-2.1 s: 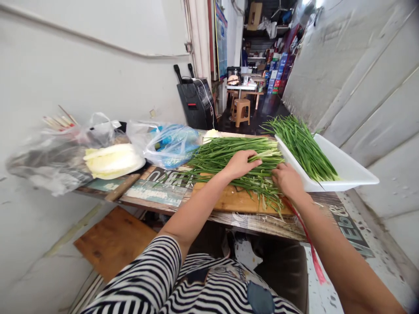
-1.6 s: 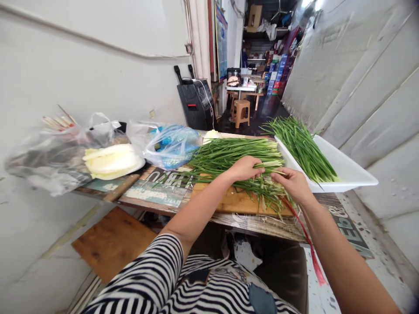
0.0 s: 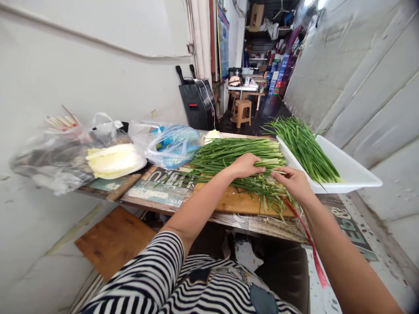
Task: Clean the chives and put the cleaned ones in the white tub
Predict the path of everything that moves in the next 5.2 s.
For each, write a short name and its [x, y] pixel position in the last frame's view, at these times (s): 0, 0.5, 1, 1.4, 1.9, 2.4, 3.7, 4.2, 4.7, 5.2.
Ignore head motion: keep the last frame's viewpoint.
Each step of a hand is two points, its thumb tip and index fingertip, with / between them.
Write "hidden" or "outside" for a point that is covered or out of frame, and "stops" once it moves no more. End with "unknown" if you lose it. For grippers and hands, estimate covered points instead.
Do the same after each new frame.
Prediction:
handful of green chives: [242, 167] [241, 165] [239, 164] [238, 161] [236, 161] [244, 165] [240, 158] [226, 144] [247, 168] [236, 155]
left hand: [266, 170]/[261, 174] [265, 173]/[259, 177] [261, 172]/[256, 173] [258, 165]/[256, 167] [259, 158]/[256, 165] [266, 163]/[265, 165] [259, 153]/[259, 157] [243, 128]/[244, 128] [270, 171]/[266, 175] [266, 151]/[265, 151]
right hand: [271, 172]/[272, 173] [270, 173]/[272, 179] [279, 167]/[279, 170] [278, 166]/[282, 174] [276, 178]/[276, 177] [275, 172]/[273, 171] [257, 189]/[262, 192] [276, 176]/[275, 178] [274, 170]/[279, 176] [251, 161]/[251, 166]

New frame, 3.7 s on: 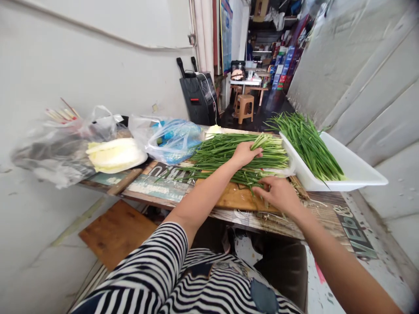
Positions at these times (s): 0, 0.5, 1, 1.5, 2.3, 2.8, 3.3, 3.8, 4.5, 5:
handful of green chives: [242, 154] [228, 139] [249, 164] [238, 151] [328, 102] [317, 155] hidden hidden hidden hidden
left hand: [262, 149]/[261, 153] [246, 123]/[247, 123] [273, 168]/[269, 172] [270, 148]/[268, 147] [361, 114]/[361, 115] [313, 169]/[330, 170] [291, 181]/[299, 172] [240, 210]/[244, 206] [238, 210]/[243, 205] [232, 209]/[235, 206]
right hand: [259, 186]/[263, 190] [279, 173]/[278, 176] [277, 167]/[282, 174] [254, 157]/[253, 163] [307, 229]/[304, 216] unknown

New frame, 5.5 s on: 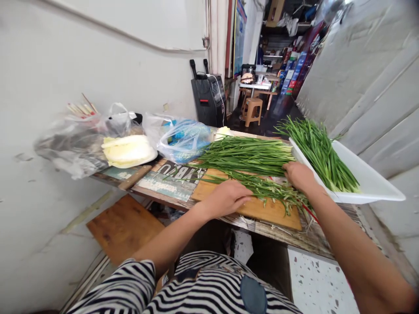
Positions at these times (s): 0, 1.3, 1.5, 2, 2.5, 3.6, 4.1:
handful of green chives: hidden [241, 175] [238, 172] [232, 171] [230, 167] [237, 175] [236, 175]
left hand: [250, 199]/[252, 197] [273, 182]/[275, 182] [272, 182]/[273, 182] [268, 181]/[267, 181] [270, 183]/[266, 184] [264, 181]/[263, 182] [264, 181]/[264, 182]
right hand: [286, 172]/[286, 172] [283, 187]/[280, 182] [280, 185]/[277, 182] [280, 179]/[275, 181] [273, 181]/[271, 186] [276, 181]/[276, 185] [276, 180]/[275, 184]

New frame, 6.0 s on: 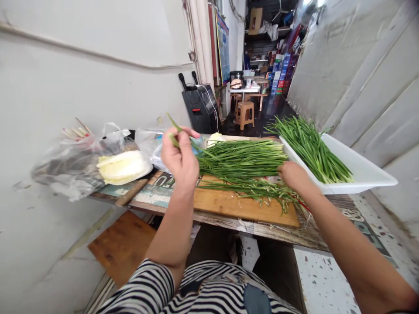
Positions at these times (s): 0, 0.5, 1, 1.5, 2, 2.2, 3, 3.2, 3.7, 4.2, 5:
handful of green chives: [190, 148] [226, 173] [230, 178] [225, 175] [219, 173] [220, 173] [227, 180] [218, 178] [197, 169] [230, 180] [217, 174]
left hand: [175, 131]/[183, 130] [244, 168]/[251, 163] [250, 176]/[256, 175] [242, 173]/[249, 168] [240, 163]/[244, 169] [242, 165]/[246, 163] [253, 179]/[253, 183] [241, 175]/[238, 180] [221, 162]/[224, 152] [253, 180]/[256, 178] [235, 173]/[244, 169]
right hand: [281, 171]/[281, 175] [266, 173]/[264, 173] [275, 171]/[272, 175] [281, 166]/[279, 169] [275, 165]/[275, 168] [268, 169]/[266, 171] [262, 176]/[262, 178] [278, 165]/[278, 174] [280, 170]/[279, 173] [264, 177]/[264, 180] [268, 169]/[270, 178]

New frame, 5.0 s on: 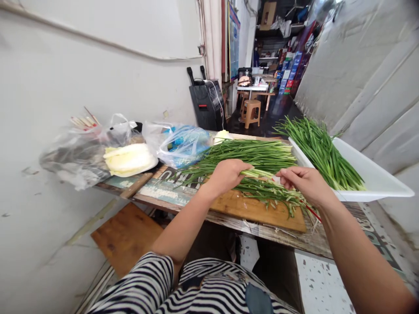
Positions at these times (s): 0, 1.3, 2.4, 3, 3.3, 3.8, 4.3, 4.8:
handful of green chives: [224, 173] [228, 174] [226, 169] [237, 171] [237, 171] [242, 175] stops
left hand: [242, 173]/[252, 169] [253, 182]/[261, 179] [245, 166]/[250, 158] [261, 169]/[258, 170] [259, 167]/[256, 170] [274, 174]/[268, 179] [274, 173]/[266, 178] [265, 172]/[263, 172]
right hand: [278, 172]/[279, 180] [264, 180]/[269, 191] [293, 171]/[291, 172] [297, 179]/[295, 181] [295, 175]/[292, 177] [284, 176]/[282, 181] [284, 168]/[283, 170] [282, 169]/[280, 174]

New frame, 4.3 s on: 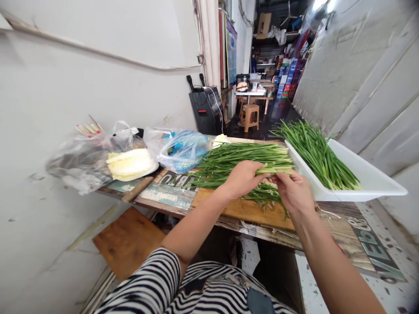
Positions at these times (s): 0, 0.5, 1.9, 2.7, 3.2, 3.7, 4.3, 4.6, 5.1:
handful of green chives: [241, 175] [238, 176] [237, 174] [227, 165] [240, 174] [234, 169] [221, 118] [287, 79] [330, 165]
left hand: [268, 174]/[261, 179] [261, 173]/[259, 173] [260, 181]/[264, 180] [249, 160]/[252, 151] [268, 177]/[265, 181] [268, 175]/[262, 177] [223, 61]/[228, 74] [320, 61]/[313, 62] [340, 180]/[347, 181]
right hand: [277, 168]/[277, 170] [276, 169]/[275, 175] [274, 185]/[278, 195] [290, 178]/[291, 182] [277, 175]/[276, 176] [271, 170]/[274, 179] [264, 205]/[259, 195] [291, 221]/[284, 211] unknown

